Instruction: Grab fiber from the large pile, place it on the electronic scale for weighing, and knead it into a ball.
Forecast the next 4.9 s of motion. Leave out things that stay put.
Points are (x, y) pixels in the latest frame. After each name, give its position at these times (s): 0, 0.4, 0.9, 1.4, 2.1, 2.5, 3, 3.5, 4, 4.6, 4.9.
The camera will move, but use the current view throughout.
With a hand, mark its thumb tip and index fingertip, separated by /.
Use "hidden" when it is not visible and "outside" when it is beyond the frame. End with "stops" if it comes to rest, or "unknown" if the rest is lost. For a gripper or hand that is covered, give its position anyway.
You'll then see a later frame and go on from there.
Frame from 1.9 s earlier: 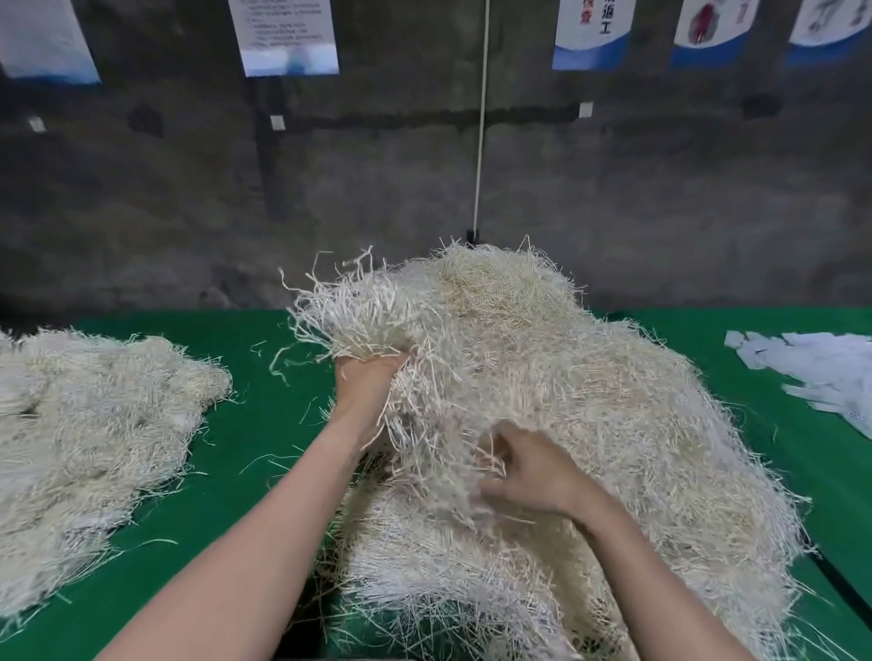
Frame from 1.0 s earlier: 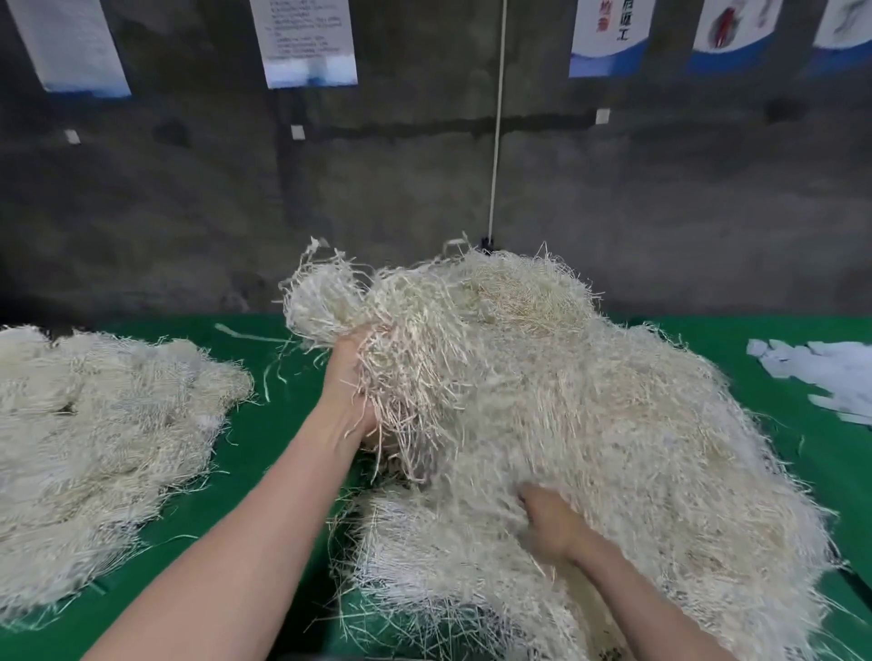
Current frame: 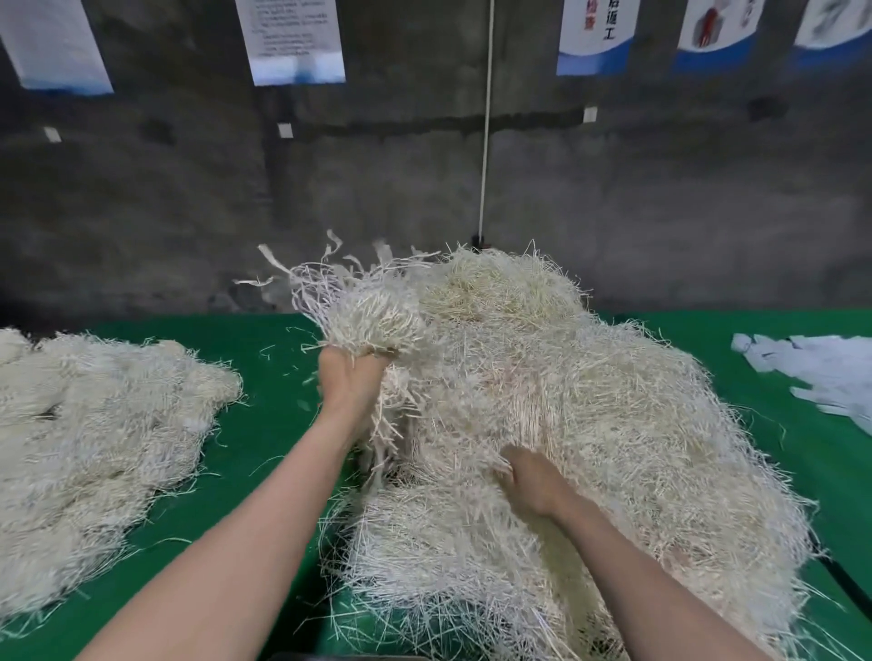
clump of pale straw-like fiber: (375, 327) (346, 311) (262, 501) outside outside outside outside outside outside (275, 652) (282, 619)
left hand: (382, 364)/(360, 347) (354, 345)/(343, 341) (237, 533)/(262, 475) outside/(283, 571) outside/(215, 594) outside/(229, 619) (209, 655)/(215, 603) outside/(225, 640) outside/(224, 609) (143, 629)/(249, 596) (319, 573)/(313, 543)
right hand: (493, 470)/(494, 468) (474, 323)/(480, 316) (213, 569)/(299, 447) outside/(412, 607) outside/(384, 656) outside/(364, 642) (390, 637)/(384, 583) (371, 650)/(370, 591) outside/(303, 618) (290, 636)/(376, 549) (310, 598)/(363, 514)

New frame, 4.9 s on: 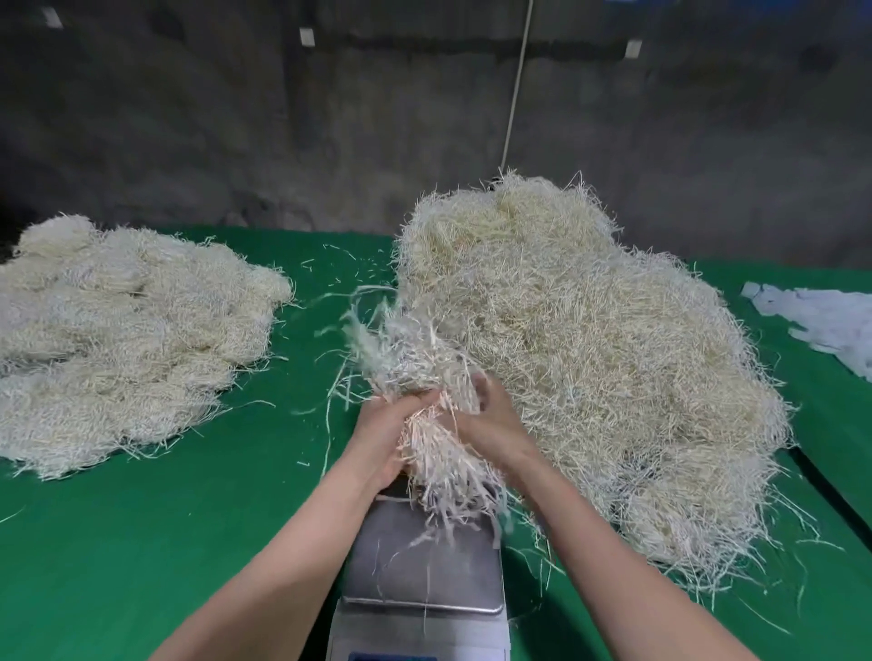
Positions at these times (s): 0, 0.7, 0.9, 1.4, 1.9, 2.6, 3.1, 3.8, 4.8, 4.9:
clump of pale straw-like fiber: (429, 409) (450, 340) (458, 374) (458, 366) (443, 346) (427, 329) (463, 322) (470, 284) (433, 237) (432, 244)
left hand: (444, 391)/(423, 383) (462, 344)/(406, 342) (454, 363)/(397, 352) (455, 328)/(442, 324) (425, 308)/(420, 305) (413, 280)/(414, 274) (510, 352)/(471, 318) (482, 243)/(471, 245) (421, 209)/(432, 224) (415, 206)/(429, 217)
right hand: (432, 411)/(461, 365) (462, 341)/(488, 313) (521, 324)/(520, 320) (472, 347)/(486, 347) (526, 335)/(537, 314) (500, 388)/(498, 349) (485, 281)/(481, 279) (506, 322)/(493, 251) (495, 373)/(469, 353) (496, 313)/(474, 288)

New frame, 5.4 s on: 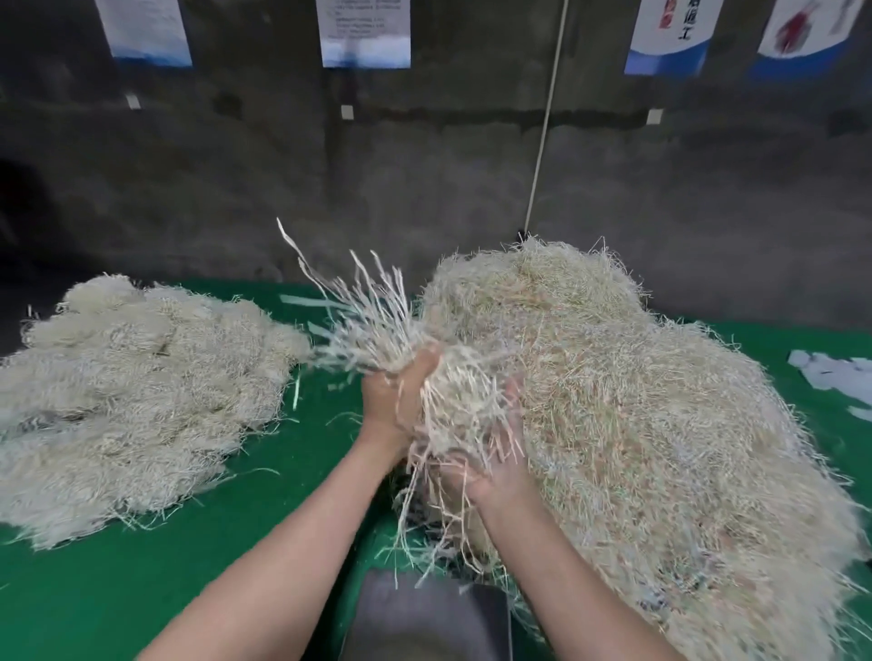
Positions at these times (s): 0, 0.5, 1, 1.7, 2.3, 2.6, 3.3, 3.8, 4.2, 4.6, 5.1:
clump of pale straw-like fiber: (436, 388) (436, 543) (440, 602) outside outside outside outside outside (387, 625) (441, 577) (424, 566)
left hand: (439, 343)/(437, 343) (400, 534)/(368, 473) (391, 616)/(436, 548) (377, 555)/(378, 530) (397, 542)/(409, 513) (389, 532)/(401, 509) (386, 526)/(399, 514) (329, 570)/(321, 582) (392, 510)/(408, 512) (409, 465)/(441, 483) (425, 446)/(421, 448)

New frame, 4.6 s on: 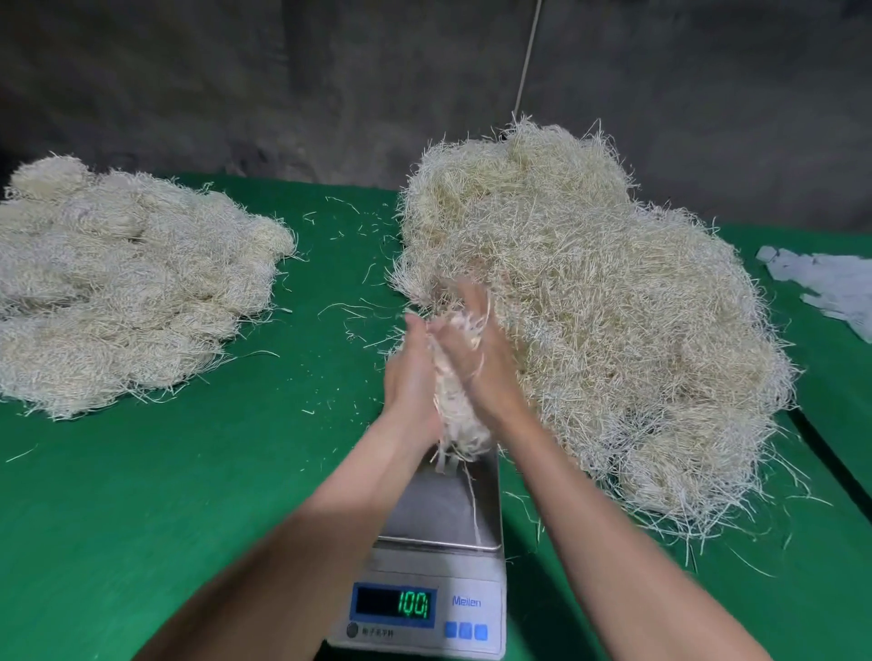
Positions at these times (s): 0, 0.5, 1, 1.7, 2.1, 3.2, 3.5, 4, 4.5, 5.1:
clump of pale straw-like fiber: (456, 382) (438, 378) (457, 340) (457, 374) (476, 348) (460, 380) (471, 355) (441, 366) (467, 388) (441, 360)
left hand: (416, 315)/(444, 336) (429, 301)/(425, 305) (407, 322)/(476, 351) (456, 302)/(450, 328) (444, 295)/(454, 321) (441, 305)/(452, 313) (448, 314)/(483, 334) (432, 328)/(452, 337) (459, 315)/(462, 338) (423, 330)/(444, 343)
right hand: (423, 316)/(454, 264) (427, 297)/(454, 264) (473, 294)/(499, 291) (476, 320)/(496, 285) (517, 293)/(500, 297) (472, 305)/(471, 282) (506, 294)/(497, 291) (464, 349)/(454, 374) (512, 327)/(499, 328) (456, 336)/(446, 356)

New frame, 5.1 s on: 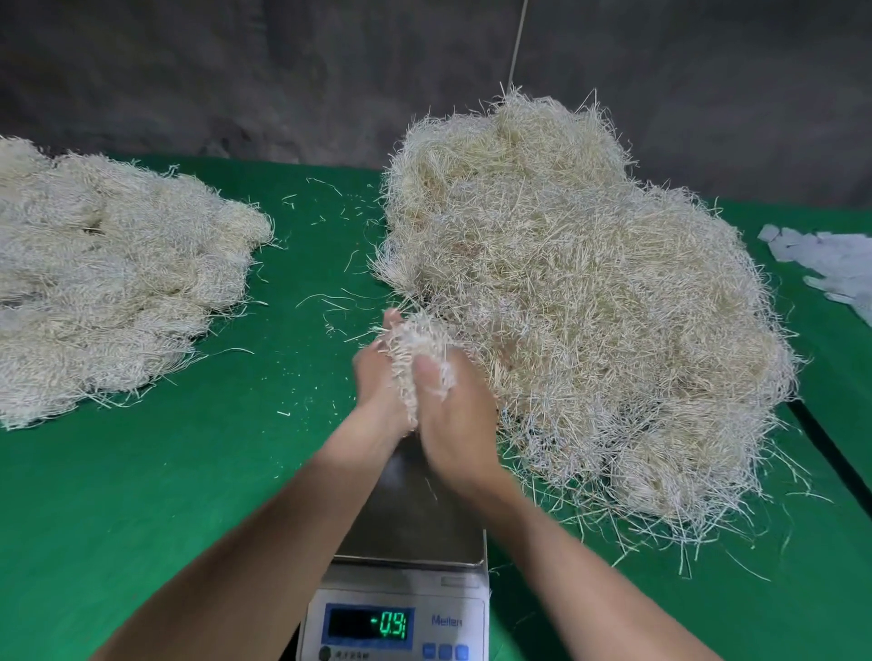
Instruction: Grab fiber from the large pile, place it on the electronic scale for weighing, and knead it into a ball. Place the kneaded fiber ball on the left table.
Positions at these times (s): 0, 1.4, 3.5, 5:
clump of pale straw-like fiber: (420, 361) (434, 390) (193, 270) hidden
left hand: (397, 331)/(419, 347) (455, 367)/(414, 371) unknown
right hand: (428, 343)/(420, 363) (457, 328)/(466, 333) unknown

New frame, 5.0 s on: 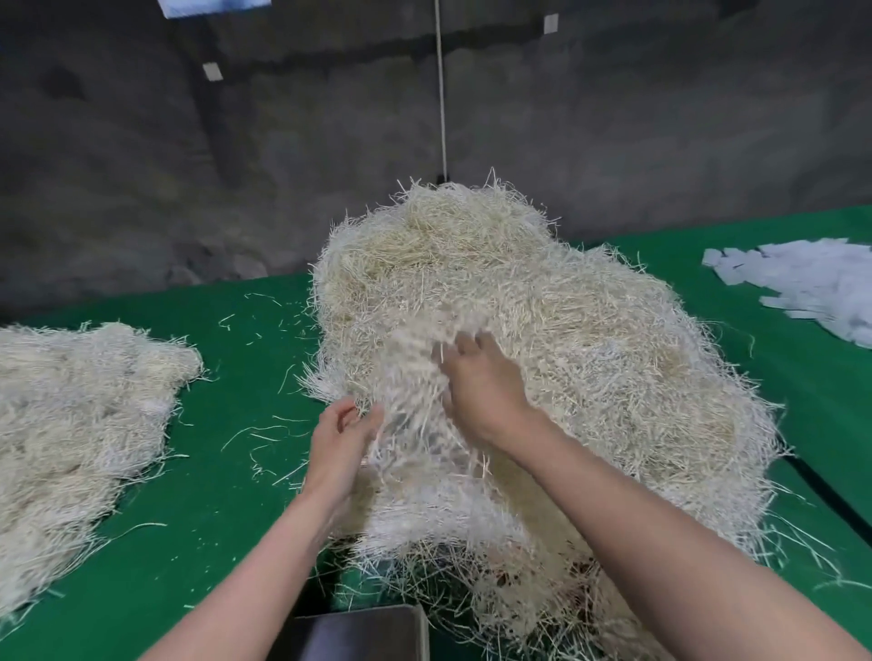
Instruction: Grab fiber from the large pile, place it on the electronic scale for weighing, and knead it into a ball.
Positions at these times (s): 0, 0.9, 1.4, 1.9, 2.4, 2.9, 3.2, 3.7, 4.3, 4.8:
clump of pale straw-like fiber: (416, 382) (380, 398) (385, 366) (369, 389) (327, 405) (295, 407) (290, 406) (268, 418) (391, 438) (383, 394)
left hand: (382, 407)/(358, 389) (347, 381)/(347, 391) (377, 389)/(389, 410) (354, 374)/(354, 374) (305, 368)/(304, 357) (244, 365)/(253, 361) (256, 373)/(259, 353) (264, 362)/(268, 345) (368, 432)/(379, 429) (352, 363)/(350, 364)
right hand: (465, 375)/(437, 342) (476, 382)/(452, 332) (433, 360)/(437, 322) (493, 383)/(482, 357) (474, 429)/(445, 398) (449, 451)/(446, 414) (375, 365)/(352, 350) (413, 411)/(413, 371) (426, 398)/(420, 373) (462, 450)/(451, 406)

